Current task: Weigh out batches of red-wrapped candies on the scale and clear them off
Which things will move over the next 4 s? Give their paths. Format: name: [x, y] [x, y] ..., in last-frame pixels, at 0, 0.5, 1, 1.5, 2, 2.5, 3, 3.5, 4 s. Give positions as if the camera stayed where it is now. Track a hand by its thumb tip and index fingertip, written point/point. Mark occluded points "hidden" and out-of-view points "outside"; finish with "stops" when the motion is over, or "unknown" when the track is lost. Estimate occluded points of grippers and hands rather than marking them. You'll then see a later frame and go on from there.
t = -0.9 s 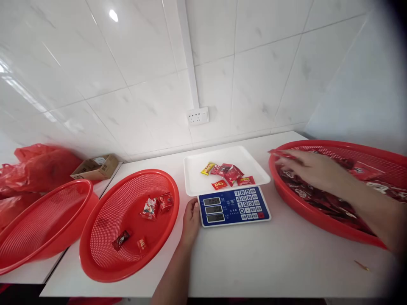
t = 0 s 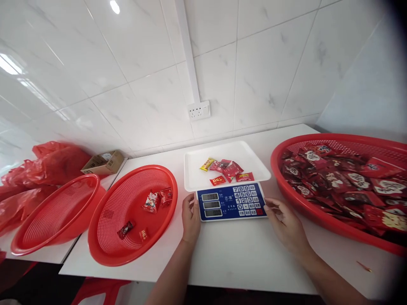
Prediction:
small orange-red candy: [218, 180] [220, 180] [201, 186] [216, 235] [223, 236] [218, 183] [217, 178] [216, 172] [216, 172]
dark red slim candy: [216, 166] [216, 166] [216, 166] [216, 166] [216, 166] [216, 166] [219, 167] [215, 182] [215, 182]
left hand: [196, 200]/[195, 194] [221, 188]/[221, 180] [204, 190]/[205, 184] [218, 235]/[220, 237] [227, 238]/[227, 234] [222, 185]/[219, 173] [215, 173]/[219, 165] [202, 200]/[201, 187] [173, 227]/[168, 210]

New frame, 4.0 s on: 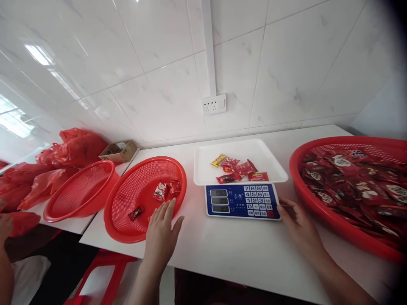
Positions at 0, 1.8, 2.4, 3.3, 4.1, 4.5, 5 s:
red plastic basket: [81, 191] [82, 228] [139, 223] [138, 208] [135, 207] [134, 204] [134, 204]
red candy with yellow label: [258, 176] [258, 176] [258, 176] [256, 174] [157, 218] stops
red candy packet: [245, 169] [245, 169] [245, 169] [245, 169] [240, 170] [164, 184] [132, 198]
red packet with white markings: [233, 164] [233, 164] [233, 164] [233, 164] [233, 164] [232, 160] [231, 155]
left hand: [181, 216]/[176, 199] [136, 209]/[131, 199] [186, 221]/[190, 206] [180, 227]/[179, 211] [167, 212]/[172, 199] [181, 222]/[186, 208] [181, 221]/[187, 207]
right hand: [278, 205]/[277, 199] [276, 205]/[275, 199] [278, 207]/[278, 199] [256, 175]/[253, 174] [250, 171]/[244, 162] [211, 174]/[208, 153] [229, 157]/[232, 148]

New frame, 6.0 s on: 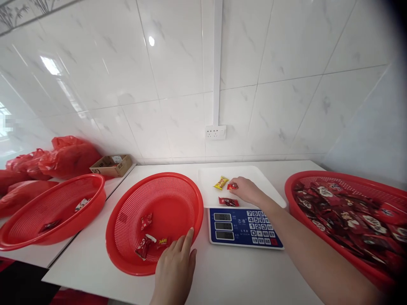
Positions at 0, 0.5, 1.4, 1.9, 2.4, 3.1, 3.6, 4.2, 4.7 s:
yellow-wrapped candy: [221, 182] [221, 182] [180, 201] [160, 202] stops
small orange-red candy: [232, 186] [155, 195] stops
dark red slim candy: [228, 202] [226, 200] [152, 209] stops
small orange-red candy: hidden hidden hidden hidden hidden [317, 201] [331, 190] [255, 177] [227, 191]
dark red slim candy: hidden hidden hidden hidden hidden hidden hidden [267, 182] [240, 177]
red and white candy: hidden hidden hidden hidden hidden hidden [360, 210] [270, 190] [249, 184]
left hand: [187, 248]/[191, 230] [187, 248]/[190, 230] [181, 237]/[185, 222] [184, 200]/[179, 188] [255, 224]/[262, 209] [280, 252]/[284, 240] [274, 249]/[277, 237] [282, 285]/[288, 284] [272, 278]/[279, 276]
right hand: [227, 190]/[224, 187] [226, 205]/[220, 203] [207, 188]/[201, 169] [325, 223]/[306, 215] [320, 232]/[297, 216] [316, 208]/[309, 203] [327, 180]/[332, 190] [250, 174]/[256, 176] [234, 171]/[236, 174]

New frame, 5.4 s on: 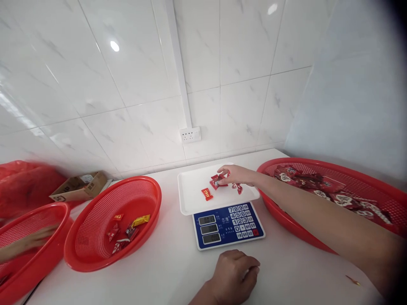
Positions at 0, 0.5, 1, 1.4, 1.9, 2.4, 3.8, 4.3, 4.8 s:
red and white candy: [236, 186] [220, 179] stops
red square snack packet: hidden hidden [332, 183] [292, 168] [223, 198] stops
left hand: [256, 271]/[263, 268] [255, 265]/[262, 266] [256, 262]/[259, 262] [254, 263]/[261, 264] [249, 258]/[256, 258] [260, 268]/[265, 268] [255, 265]/[261, 265] stops
right hand: [218, 183]/[217, 175] [280, 170]/[273, 167] [319, 171]/[315, 172] [294, 170]/[297, 170] [257, 171]/[252, 168] [354, 242]/[317, 207] [342, 208]/[326, 191] [338, 202]/[323, 192] unknown

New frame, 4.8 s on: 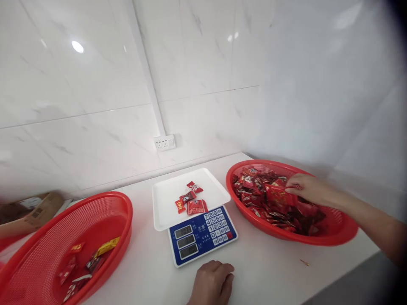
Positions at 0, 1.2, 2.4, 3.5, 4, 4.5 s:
red square snack packet: [196, 207] [196, 207] [201, 195] [198, 202] stops
left hand: [229, 274]/[235, 272] [234, 282]/[237, 280] [209, 202]/[204, 199] [191, 192]/[189, 186] [197, 190]/[195, 183] [184, 283]/[187, 273]

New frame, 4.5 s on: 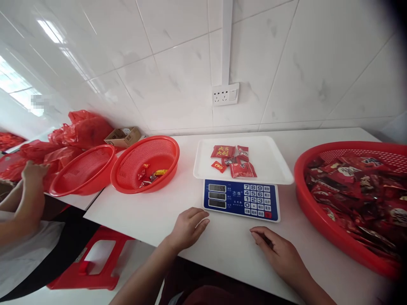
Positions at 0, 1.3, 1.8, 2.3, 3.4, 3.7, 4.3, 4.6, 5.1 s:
small red candy: hidden hidden outside [383, 187] [242, 159] stops
left hand: [206, 218]/[211, 214] [215, 218]/[216, 218] [214, 216]/[215, 215] [215, 217]/[215, 216] [211, 219]/[215, 219] [211, 219]/[216, 218] [210, 219]/[216, 218] [210, 218]/[215, 218] [175, 177]/[174, 168]
right hand: [253, 233]/[251, 234] [380, 219]/[354, 210] outside/[401, 224] [398, 183]/[368, 177] unknown

